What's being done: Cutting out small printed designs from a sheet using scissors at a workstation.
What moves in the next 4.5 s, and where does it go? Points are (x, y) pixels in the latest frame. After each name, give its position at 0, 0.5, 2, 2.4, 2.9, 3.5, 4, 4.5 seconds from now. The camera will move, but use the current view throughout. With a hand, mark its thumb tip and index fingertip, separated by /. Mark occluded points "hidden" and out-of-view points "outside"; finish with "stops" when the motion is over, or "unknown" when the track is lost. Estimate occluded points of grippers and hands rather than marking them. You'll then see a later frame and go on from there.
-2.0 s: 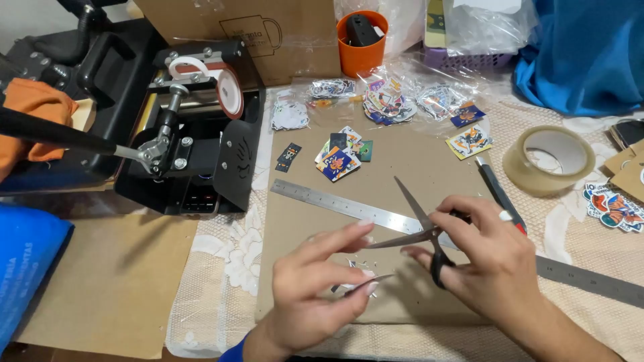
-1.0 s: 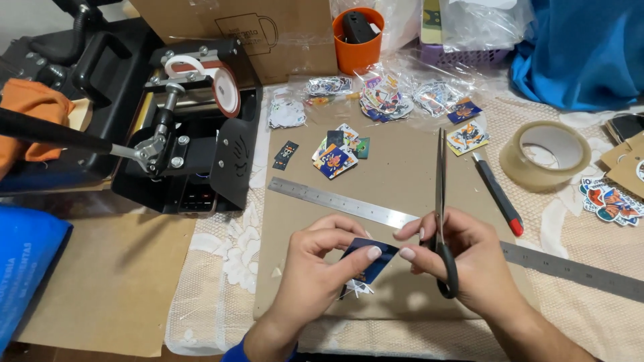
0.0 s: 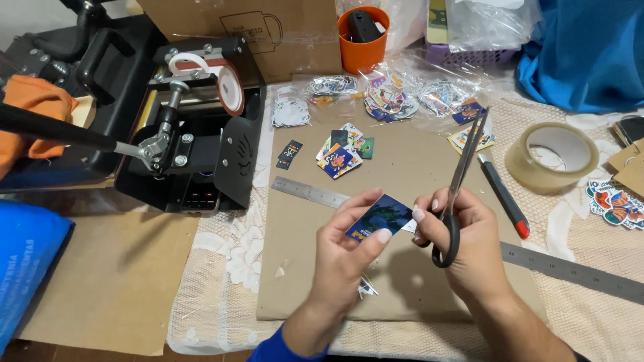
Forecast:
black-handled scissors: (451, 201) (446, 217) (419, 241) (418, 244) (409, 251) (449, 221) (416, 241) (418, 237)
blue Pokémon Emerald sticker: (380, 220) (375, 218) (383, 224) (374, 217) (366, 211) (382, 219) (382, 225) (383, 226)
left hand: (386, 232)/(387, 208) (387, 214)/(381, 220) (398, 223)/(387, 238) (391, 218)/(377, 227) (384, 219)/(361, 223) (394, 225)/(392, 221) (395, 221)/(388, 234) (397, 221)/(390, 233)
right hand: (415, 213)/(435, 212) (402, 240)/(419, 225) (387, 280)/(401, 259) (383, 287)/(402, 265) (376, 295)/(398, 276) (408, 235)/(424, 235) (384, 275)/(389, 244) (379, 271)/(392, 246)

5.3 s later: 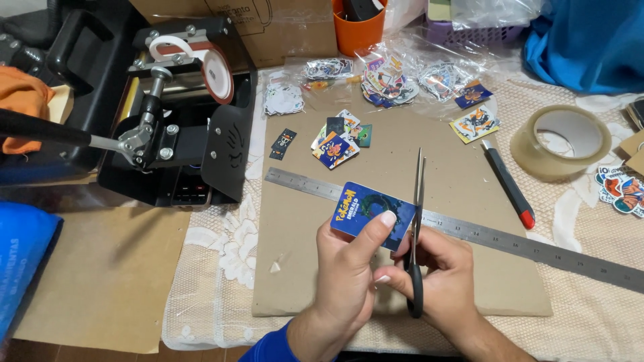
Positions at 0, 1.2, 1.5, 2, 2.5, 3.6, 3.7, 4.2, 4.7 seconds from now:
black-handled scissors: (416, 236) (415, 247) (415, 248) (416, 244) (415, 248) (435, 251) (432, 256) (409, 264) (422, 261)
blue Pokémon Emerald sticker: (373, 216) (371, 229) (374, 230) (376, 231) (374, 226) (356, 209) (356, 209) (336, 186) (337, 141)
left hand: (389, 214)/(381, 222) (400, 220)/(407, 211) (400, 218)/(406, 213) (404, 219)/(410, 212) (404, 220)/(409, 213) (391, 225)/(358, 227) (391, 223)/(367, 225) (369, 193)/(349, 199) (345, 161)/(330, 116)
right hand: (377, 276)/(403, 263) (386, 265)/(393, 265) (380, 267)/(394, 266) (388, 264)/(393, 257) (389, 264)/(400, 273) (399, 265)/(401, 241) (396, 269)/(407, 223) (376, 280)/(383, 241) (421, 303)/(415, 268)

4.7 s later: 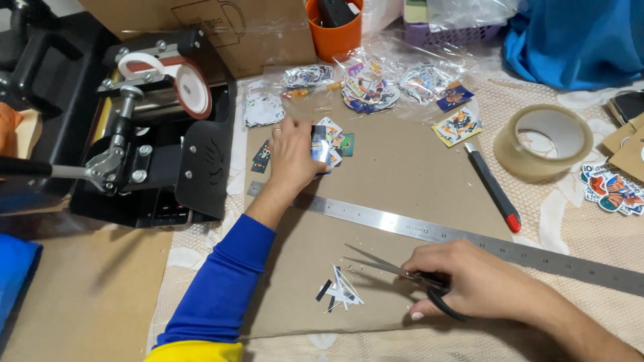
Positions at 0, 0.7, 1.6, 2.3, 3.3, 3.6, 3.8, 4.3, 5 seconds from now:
black-handled scissors: (408, 275) (445, 240) (509, 183) (524, 176) (462, 204) (427, 215) (400, 228) (391, 245) (392, 239)
navy and orange cartoon sticker: (455, 95) (455, 95) (455, 95) hidden (397, 207) (373, 225) (354, 240) (370, 242) (374, 244)
left hand: (329, 171)/(311, 125) (453, 142)/(445, 104) (458, 119)/(460, 115) (484, 93)/(484, 93) (437, 245)/(443, 223) (388, 280)/(350, 227) (360, 236)/(362, 230) (371, 229)/(365, 240) (373, 228)/(366, 247)
right hand: (408, 320)/(401, 283) (424, 268)/(440, 240) (470, 190)/(484, 183) (488, 176)/(500, 171) (444, 219)/(444, 212) (396, 233)/(409, 227) (371, 248)/(387, 239) (362, 290)/(369, 247) (364, 288)/(374, 242)

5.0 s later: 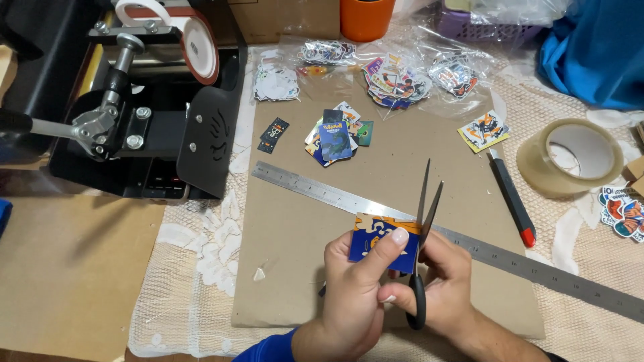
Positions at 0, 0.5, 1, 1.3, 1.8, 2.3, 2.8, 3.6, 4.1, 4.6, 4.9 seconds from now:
black-handled scissors: (419, 246) (418, 248) (417, 247) (416, 247) (407, 252) (397, 259) (444, 235) (411, 252) (415, 252) stops
navy and orange cartoon sticker: (384, 243) (384, 243) (383, 242) (382, 241) (365, 231) (354, 220) (374, 231) (379, 244) (388, 256) stops
left hand: (400, 232)/(390, 252) (399, 232)/(389, 251) (399, 231)/(394, 243) (398, 230)/(392, 239) (390, 228)/(385, 235) (381, 225)/(374, 229) (398, 237)/(392, 240) (389, 227)/(385, 232) (402, 238)/(403, 232) stops
right hand: (386, 298)/(393, 245) (383, 298)/(392, 248) (383, 295)/(390, 243) (383, 294)/(397, 261) (374, 297)/(398, 272) (365, 306)/(391, 279) (403, 252)/(423, 253) (383, 294)/(387, 262) (386, 303)/(390, 263) stops

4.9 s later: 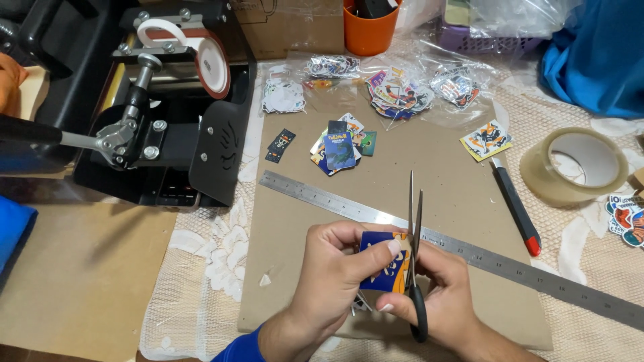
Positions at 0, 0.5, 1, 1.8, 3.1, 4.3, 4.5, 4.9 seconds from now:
black-handled scissors: (414, 258) (417, 252) (404, 259) (409, 254) (400, 263) (408, 261) (403, 267) (393, 276)
navy and orange cartoon sticker: (384, 261) (361, 253) (375, 260) (381, 262) (362, 253) (377, 263) (365, 259) (349, 259)
left hand: (400, 244)/(401, 235) (375, 237)/(384, 223) (388, 243)/(390, 234) (395, 244)/(400, 232) (381, 239)/(386, 235) (393, 246)/(397, 234) (384, 248)/(389, 245) (365, 253)/(357, 259)
right hand: (381, 303)/(388, 268) (379, 288)/(401, 275) (380, 318)/(373, 250) (381, 310)/(374, 238) (376, 316)/(393, 288) (374, 312)/(382, 270) (365, 318)/(399, 295) (364, 331)/(392, 303)

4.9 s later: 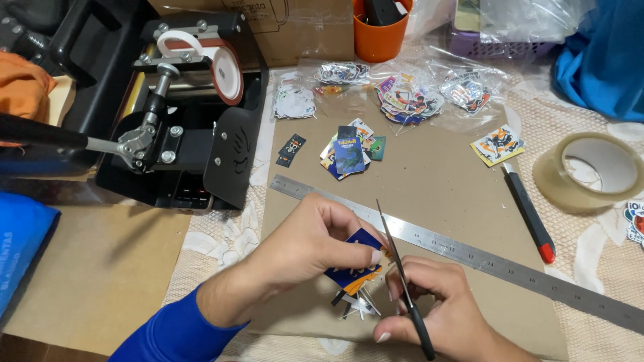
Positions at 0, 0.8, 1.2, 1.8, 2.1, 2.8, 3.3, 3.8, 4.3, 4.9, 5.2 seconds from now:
black-handled scissors: (402, 280) (437, 252) (423, 263) (428, 259) (424, 264) (407, 277) (458, 262) (475, 281) (443, 254) (431, 260) (430, 261)
navy and orange cartoon sticker: (358, 261) (387, 248) (388, 258) (392, 261) (386, 257) (366, 244) (368, 248) (378, 245) (391, 250) (403, 263) (402, 263)
left hand: (375, 257)/(366, 262) (400, 244)/(399, 250) (404, 249)/(394, 263) (406, 253)/(396, 265) (403, 253)/(401, 253) (386, 251)/(371, 256) (384, 255)/(367, 265) (398, 247)/(386, 251) (399, 243)/(400, 243) (413, 247)/(406, 260) (412, 248)/(402, 263)
right hand: (373, 334)/(401, 307) (405, 267)/(413, 275) (392, 309)/(389, 249) (392, 310)/(393, 252) (391, 309)/(388, 249) (375, 324)/(399, 298) (408, 280)/(419, 271) (420, 284)/(432, 278) (401, 270)/(417, 266) (392, 308)/(403, 271) (390, 308)/(409, 281)

